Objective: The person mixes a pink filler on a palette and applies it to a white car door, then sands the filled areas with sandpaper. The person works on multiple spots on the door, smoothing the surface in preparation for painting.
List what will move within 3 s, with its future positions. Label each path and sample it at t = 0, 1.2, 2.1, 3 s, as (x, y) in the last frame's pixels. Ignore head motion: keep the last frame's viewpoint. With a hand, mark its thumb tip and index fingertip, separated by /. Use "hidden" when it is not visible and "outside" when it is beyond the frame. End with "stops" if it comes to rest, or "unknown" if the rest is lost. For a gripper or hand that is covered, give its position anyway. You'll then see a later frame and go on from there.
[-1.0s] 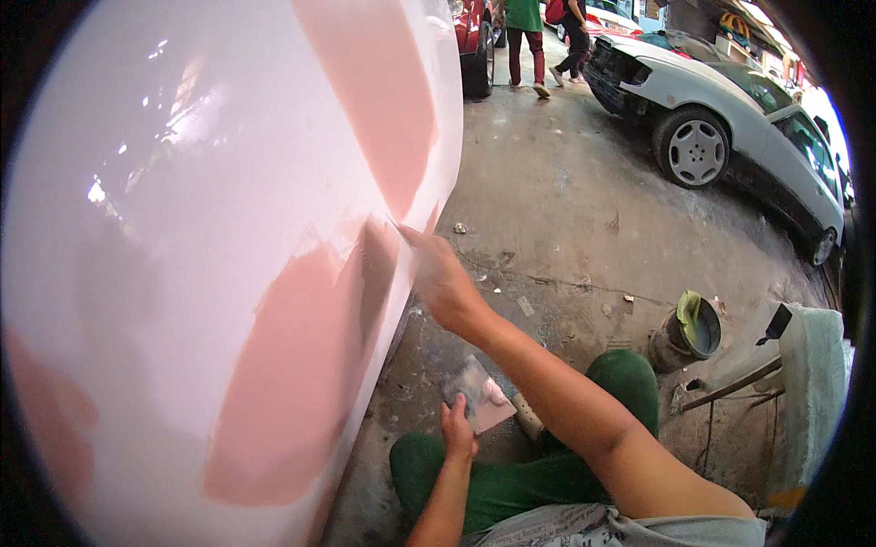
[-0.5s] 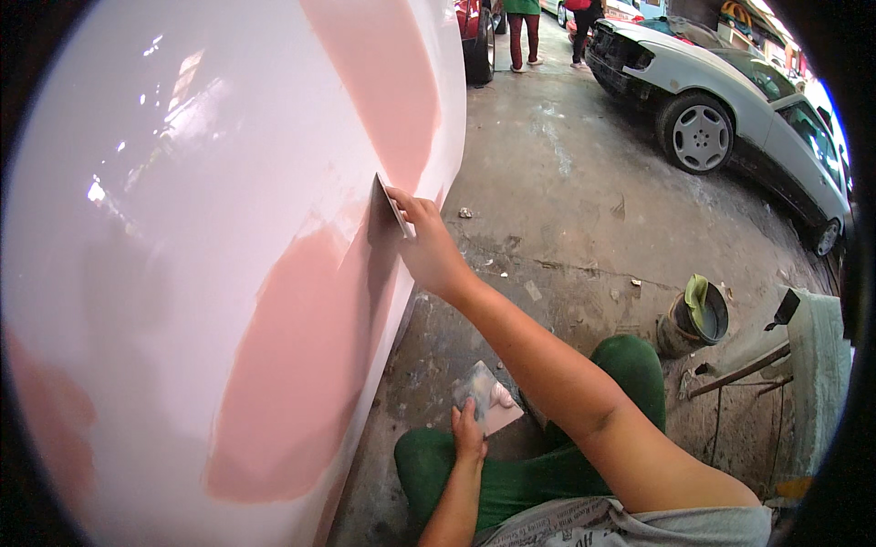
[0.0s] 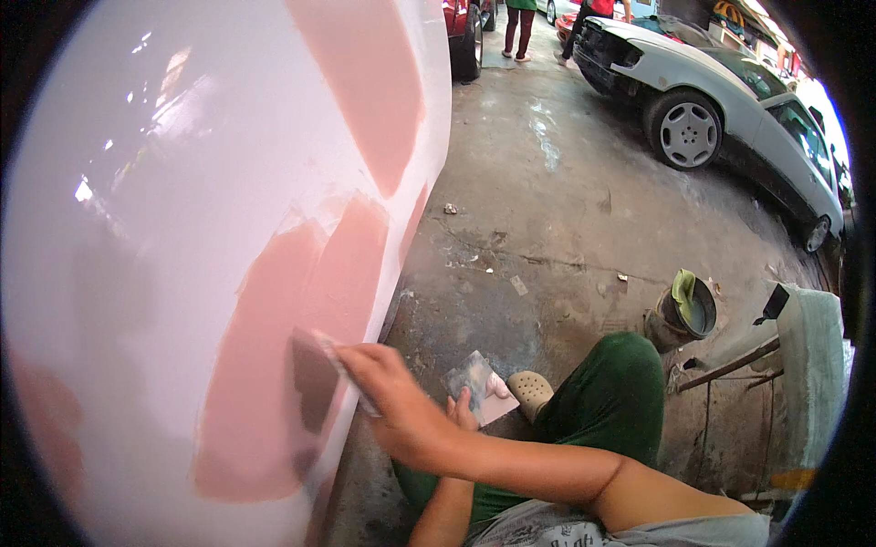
flat putty spreader: (342, 369) (363, 175) (500, 350) (500, 381)
metal palette with pink filler: (483, 388) (456, 401) (431, 359) (432, 351)
left hand: (458, 385)/(465, 378) (436, 403)/(434, 393) (399, 365)/(406, 343) (423, 362)/(419, 349)
right hand: (377, 408)/(336, 350) (383, 207)/(366, 164) (506, 381)/(481, 336) (510, 413)/(471, 409)

